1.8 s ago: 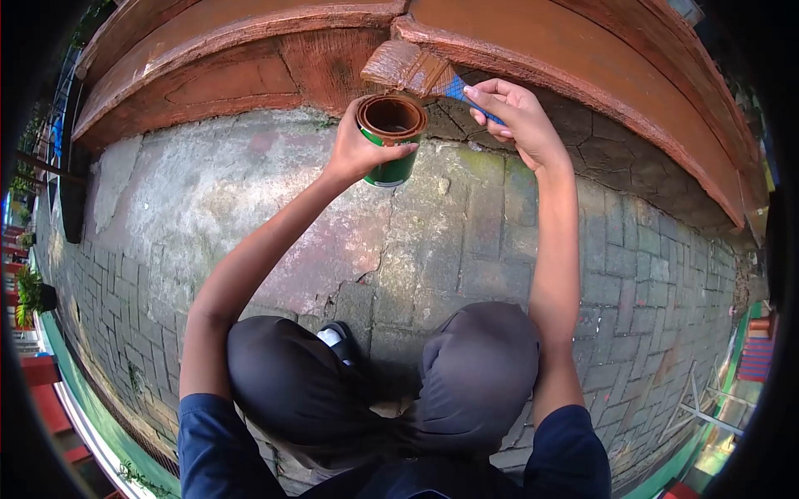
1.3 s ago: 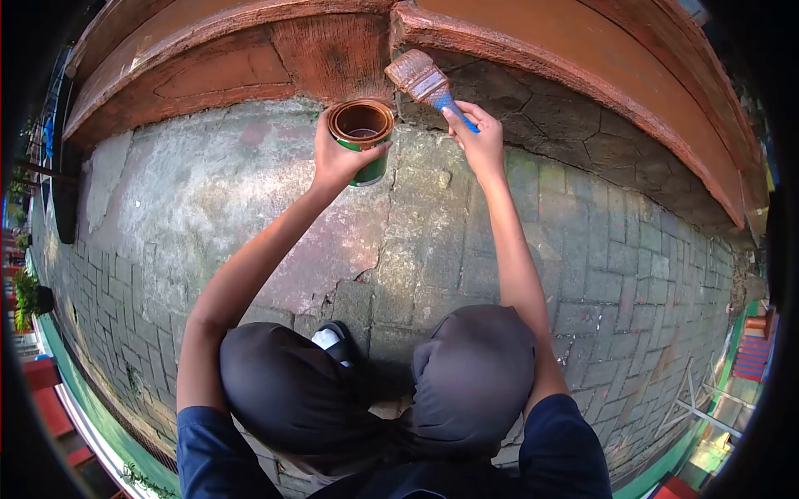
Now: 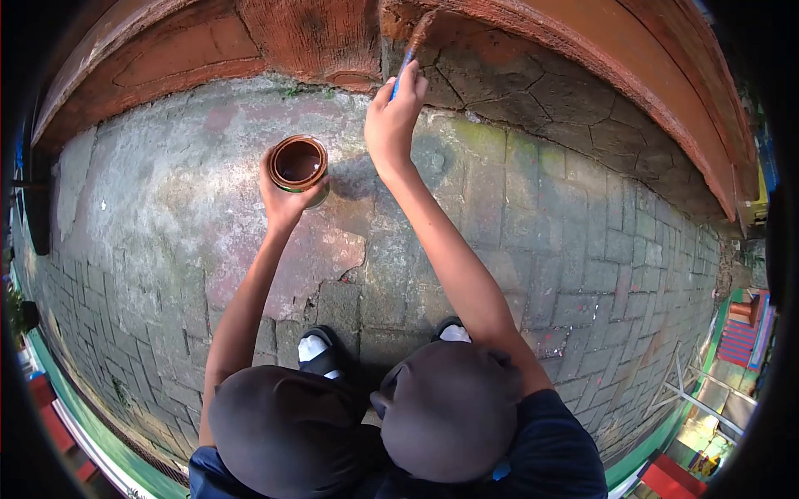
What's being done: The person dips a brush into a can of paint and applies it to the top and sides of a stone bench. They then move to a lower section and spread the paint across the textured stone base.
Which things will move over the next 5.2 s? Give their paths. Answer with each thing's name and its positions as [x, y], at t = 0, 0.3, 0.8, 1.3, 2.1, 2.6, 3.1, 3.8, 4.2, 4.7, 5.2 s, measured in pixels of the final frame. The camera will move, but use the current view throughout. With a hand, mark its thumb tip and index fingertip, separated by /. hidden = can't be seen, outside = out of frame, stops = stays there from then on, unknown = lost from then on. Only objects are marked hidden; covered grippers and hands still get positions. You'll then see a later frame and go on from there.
green paint can: [301, 170] [286, 179] [293, 195] [287, 203] [291, 203] [291, 203] [300, 203] [317, 155] [337, 135] [299, 154] [331, 146]
blue-handled paintbrush: [411, 52] [424, 51] [513, 79] [418, 63] [437, 52] [507, 83] [444, 67] [516, 79] [477, 85] [392, 58] [507, 94]
left hand: [327, 179]/[282, 146] [314, 191]/[266, 160] [319, 205]/[272, 175] [313, 218]/[266, 186] [236, 142]/[231, 113] [254, 225]/[250, 160] [296, 229]/[289, 172] [316, 174]/[312, 122] [339, 154]/[329, 98] [301, 174]/[296, 121] [327, 170]/[326, 113]
right hand: [392, 80]/[414, 60] [444, 79]/[447, 74] [497, 101]/[491, 104] [417, 99]/[426, 99] [457, 71]/[468, 79] [503, 103]/[495, 116] [436, 79]/[426, 98] [524, 101]/[523, 109] [464, 98]/[457, 111] [402, 74]/[411, 87] [511, 111]/[511, 123]

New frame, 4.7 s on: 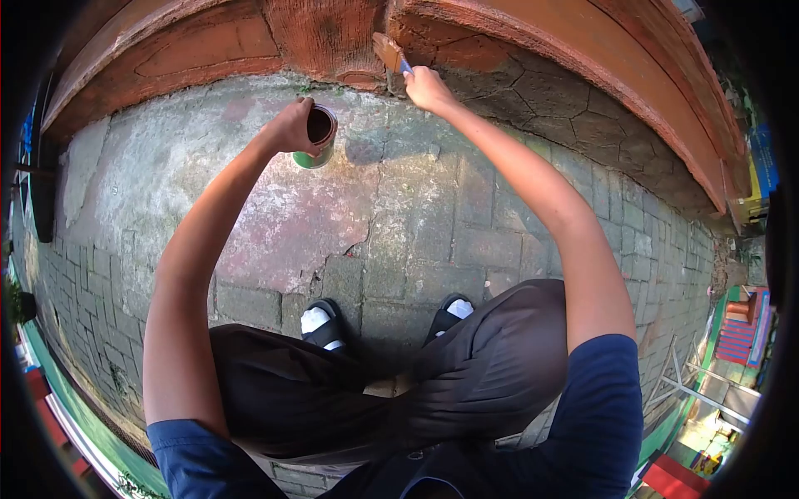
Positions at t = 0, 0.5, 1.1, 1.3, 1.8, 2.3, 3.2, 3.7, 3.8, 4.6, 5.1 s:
green paint can: [316, 135] [343, 129] [323, 135] [322, 137] [329, 135] [354, 135] [337, 182] [334, 185] [335, 186] [326, 185] [324, 187]
blue-handled paintbrush: [396, 59] [493, 90] [446, 61] [447, 68] [495, 103] [590, 132] [531, 81] [581, 103] [560, 91] [407, 48] [507, 103]
left hand: [317, 152]/[314, 107] [340, 148]/[340, 102] [322, 155]/[323, 110] [320, 155]/[321, 111] [326, 156]/[327, 111] [348, 158]/[349, 106] [329, 204]/[325, 150] [331, 206]/[324, 158] [332, 206]/[325, 157] [339, 210]/[305, 152] [338, 211]/[304, 163]
right hand: [404, 71]/[411, 83] [497, 104]/[498, 115] [476, 102]/[462, 66] [477, 101]/[455, 71] [522, 123]/[501, 102] [578, 139]/[576, 137] [538, 97]/[537, 110] [571, 105]/[568, 116] [548, 97]/[544, 106] [421, 66]/[429, 72] [512, 119]/[509, 130]

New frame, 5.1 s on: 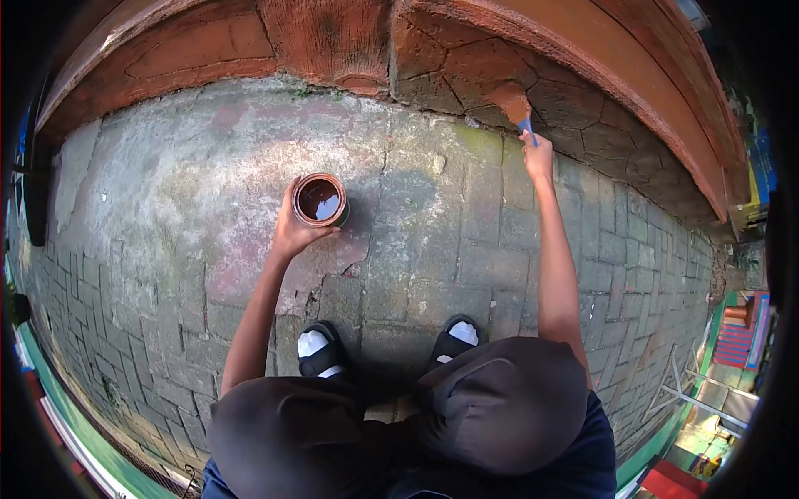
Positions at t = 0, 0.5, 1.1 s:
blue-handled paintbrush: [518, 112] [428, 85] [370, 87]
left hand: [337, 229]/[299, 176] [339, 229]/[317, 182] [335, 230]/[313, 182]
right hand: [523, 130]/[519, 141] [439, 104]/[445, 116] [399, 104]/[399, 90]

